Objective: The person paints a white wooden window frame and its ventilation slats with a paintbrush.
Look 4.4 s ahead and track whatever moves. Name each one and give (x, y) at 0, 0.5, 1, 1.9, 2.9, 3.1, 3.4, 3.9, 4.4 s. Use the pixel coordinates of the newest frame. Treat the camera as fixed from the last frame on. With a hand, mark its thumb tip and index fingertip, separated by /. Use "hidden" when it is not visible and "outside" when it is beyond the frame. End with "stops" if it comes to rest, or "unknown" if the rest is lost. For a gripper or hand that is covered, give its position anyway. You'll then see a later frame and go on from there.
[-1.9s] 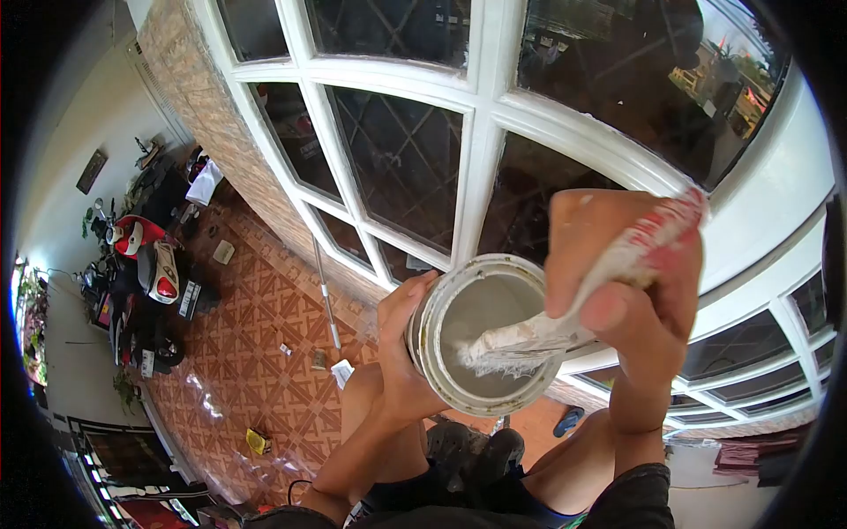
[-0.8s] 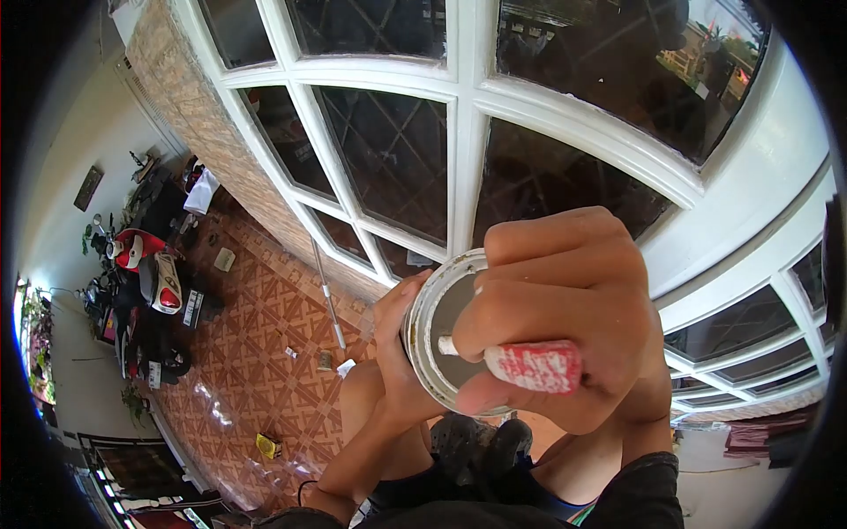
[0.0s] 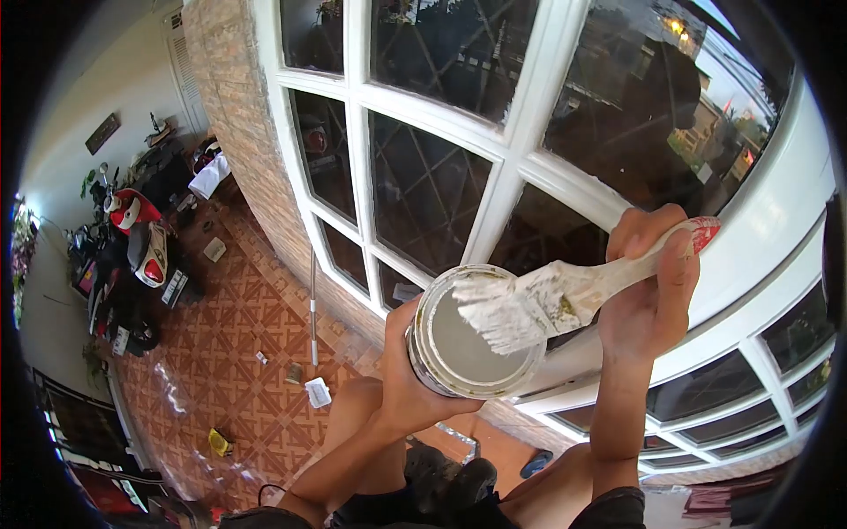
open paint can: (474, 339) (464, 330) (454, 312) hidden hidden hidden hidden hidden hidden
paintbrush with red-tipped handle: (582, 290) (552, 261) (554, 240) hidden hidden hidden hidden hidden hidden
left hand: (488, 395)/(429, 303) (488, 381)/(411, 299) (501, 369)/(399, 277) unknown
right hand: (686, 236)/(636, 242) (657, 215)/(614, 229) (662, 203)/(617, 210) unknown

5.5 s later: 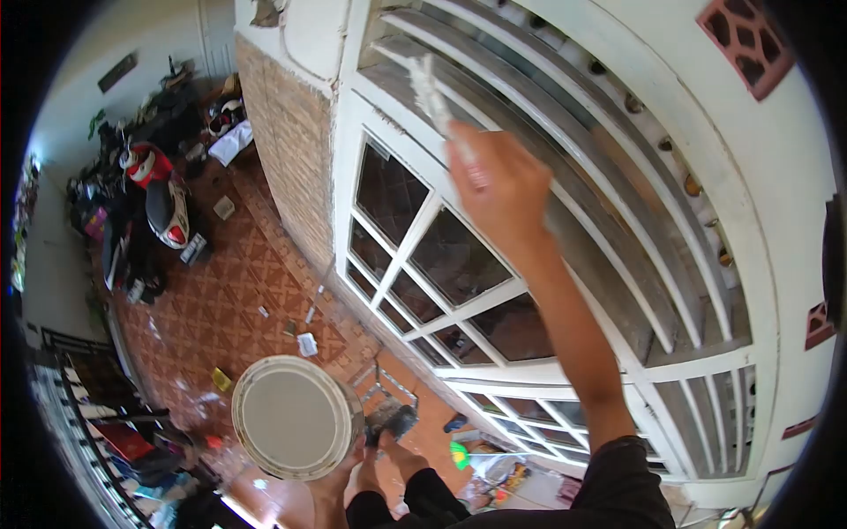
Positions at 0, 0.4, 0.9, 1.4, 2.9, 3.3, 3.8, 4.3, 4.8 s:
open paint can: (296, 418) (345, 427) (354, 441) (355, 437) (380, 421) (375, 422) (372, 433) (395, 439) (383, 432)
paintbrush with red-tipped handle: (442, 116) (453, 77) (488, 112) (528, 166) (579, 209) (642, 280) (642, 271) (596, 241) (367, 30)
left hand: (362, 438)/(306, 412) (380, 456)/(331, 430) (377, 464)/(333, 439) (375, 460)/(335, 438) (409, 459)/(369, 437) (407, 461)/(375, 440) (415, 475)/(371, 440) (428, 467)/(371, 434) (424, 467)/(330, 428)
right hand: (454, 147)/(460, 127) (472, 85)/(475, 81) (501, 116)/(507, 113) (537, 166)/(548, 172) (594, 235)/(600, 240) (648, 306)/(652, 307) (643, 308)/(649, 310) (601, 279)/(608, 283) (374, 46)/(381, 37)

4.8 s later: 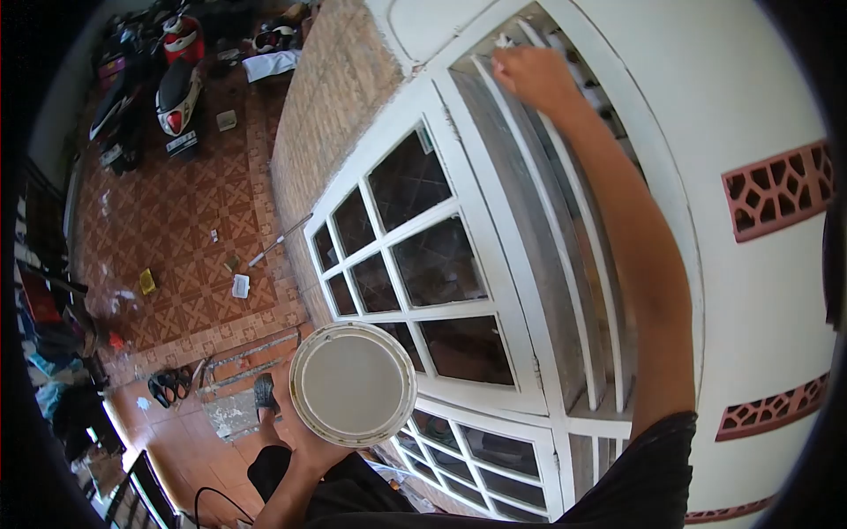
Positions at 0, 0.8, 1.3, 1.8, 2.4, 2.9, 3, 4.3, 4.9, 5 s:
open paint can: (352, 384) (354, 361) (350, 359) (351, 353) (340, 349) (344, 341) (343, 342) (348, 333) stops
paintbrush with red-tipped handle: (503, 53) (511, 51) (523, 78) (532, 92) (527, 89) (536, 88) (536, 91) (568, 213) (584, 238) (574, 192)
left hand: (379, 430)/(299, 363) (378, 406)/(302, 355) (376, 405)/(295, 350) (380, 403)/(295, 344) (372, 401)/(287, 339) (374, 390)/(278, 321) (375, 390)/(280, 321) (379, 392)/(292, 309) stops
right hand: (501, 67)/(509, 65) (512, 51)/(524, 53) (520, 67)/(532, 69) (534, 82)/(544, 85) (528, 78)/(542, 81) (544, 80)/(550, 83) (543, 84)/(548, 85) (579, 218)/(587, 219) (593, 239)/(597, 239) (589, 206)/(591, 206)

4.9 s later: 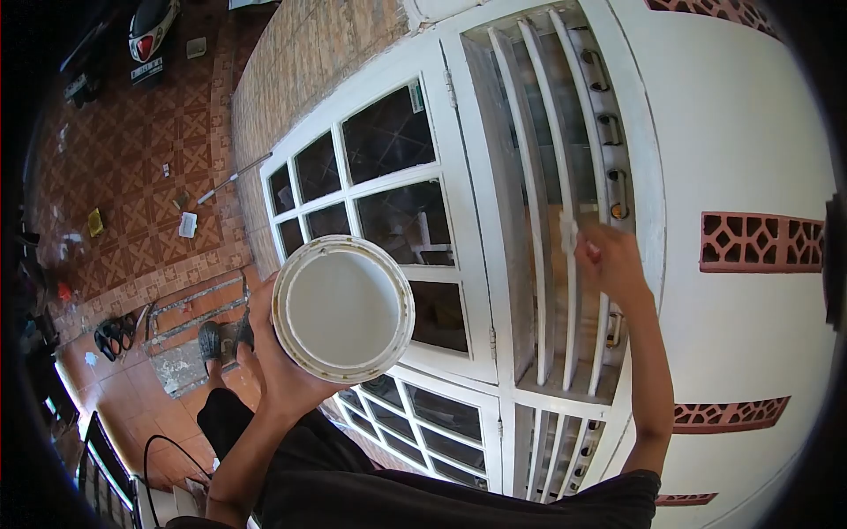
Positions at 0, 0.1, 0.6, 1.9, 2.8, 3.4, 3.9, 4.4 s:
open paint can: (343, 309) (341, 309) (342, 309) (322, 292) (301, 302) (296, 304) (264, 313) (251, 324)
paintbrush with red-tipped handle: (573, 237) (574, 193) (566, 200) (527, 17) (538, 14) (543, 5) (510, 56) (509, 51)
left hand: (369, 370)/(279, 280) (370, 371)/(280, 281) (369, 369)/(277, 281) (356, 339)/(256, 278) (343, 350)/(230, 293) (340, 353)/(234, 300) (325, 358)/(252, 315) (325, 350)/(273, 319)
right hand: (581, 240)/(585, 241) (584, 210)/(588, 211) (570, 205)/(579, 211) (527, 8)/(534, 10) outside/(546, 0) (555, 0)/(556, 4) (525, 67)/(518, 62) (521, 67)/(511, 57)

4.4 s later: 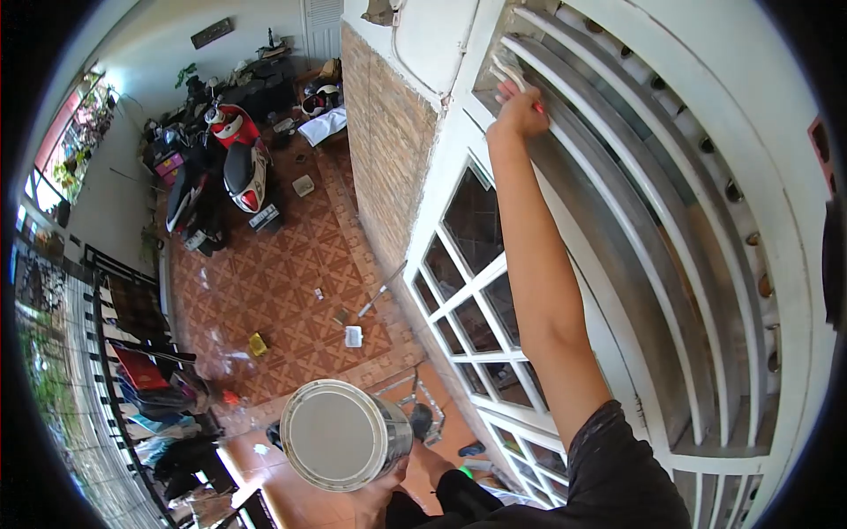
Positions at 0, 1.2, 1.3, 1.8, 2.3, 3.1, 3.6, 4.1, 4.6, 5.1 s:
open paint can: (343, 435) (341, 417) (342, 417) (339, 418) (335, 419) (311, 428) (311, 434) (304, 444) (304, 438) (279, 450)
paintbrush with red-tipped handle: (516, 81) (501, 68) (510, 43) (510, 45) outside outside outside outside outside (492, 77)
left hand: (412, 455)/(367, 430) (420, 445)/(363, 417) (418, 445)/(360, 417) (411, 448)/(347, 421) (399, 450)/(330, 422) (365, 462)/(295, 428) (362, 461)/(292, 431) (357, 468)/(285, 437) (359, 466)/(284, 432) (344, 479)/(270, 443)
right hand: (537, 88)/(524, 84) (505, 72)/(509, 74) (513, 50)/(515, 54) (516, 45)/(519, 47) outside outside outside outside (483, 4)/(491, 10) (495, 88)/(497, 85)

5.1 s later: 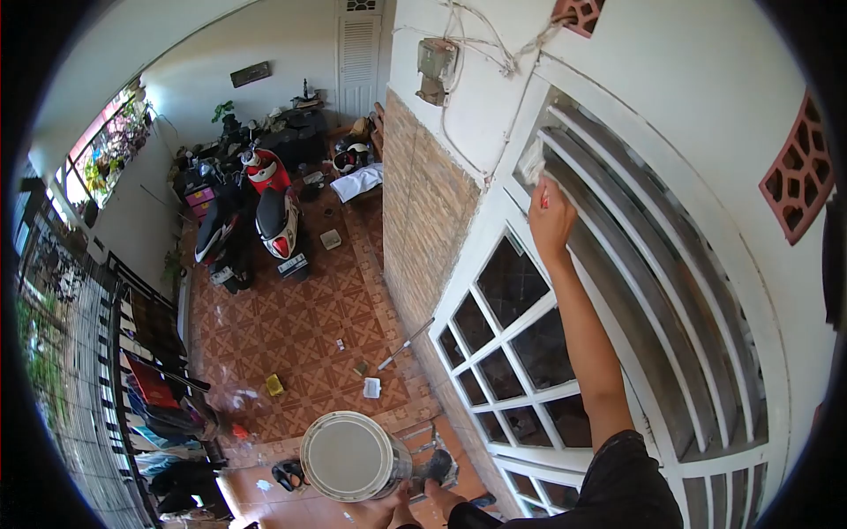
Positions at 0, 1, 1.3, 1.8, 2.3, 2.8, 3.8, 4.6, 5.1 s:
open paint can: (353, 458) (368, 443) (363, 446) (372, 447) (376, 443) (378, 444) (372, 446) (378, 446) (371, 460)
paintbrush with red-tipped handle: (536, 172) (531, 175) (541, 173) (556, 166) (553, 171) (539, 163) (552, 161) (570, 154) (558, 132)
left hand: (413, 479)/(342, 452) (424, 467)/(349, 440) (416, 472)/(342, 450) (426, 472)/(350, 445) (426, 468)/(359, 443) (420, 468)/(339, 442) (420, 472)/(351, 441) (423, 478)/(341, 444) (417, 489)/(333, 457)
right hand: (538, 181)/(539, 178) (532, 183)/(534, 185) (550, 173)/(547, 174) (558, 171)/(554, 170) (559, 180)/(554, 176) (548, 175)/(542, 172) (557, 165)/(556, 163) (574, 162)/(568, 158) (554, 133)/(556, 132)

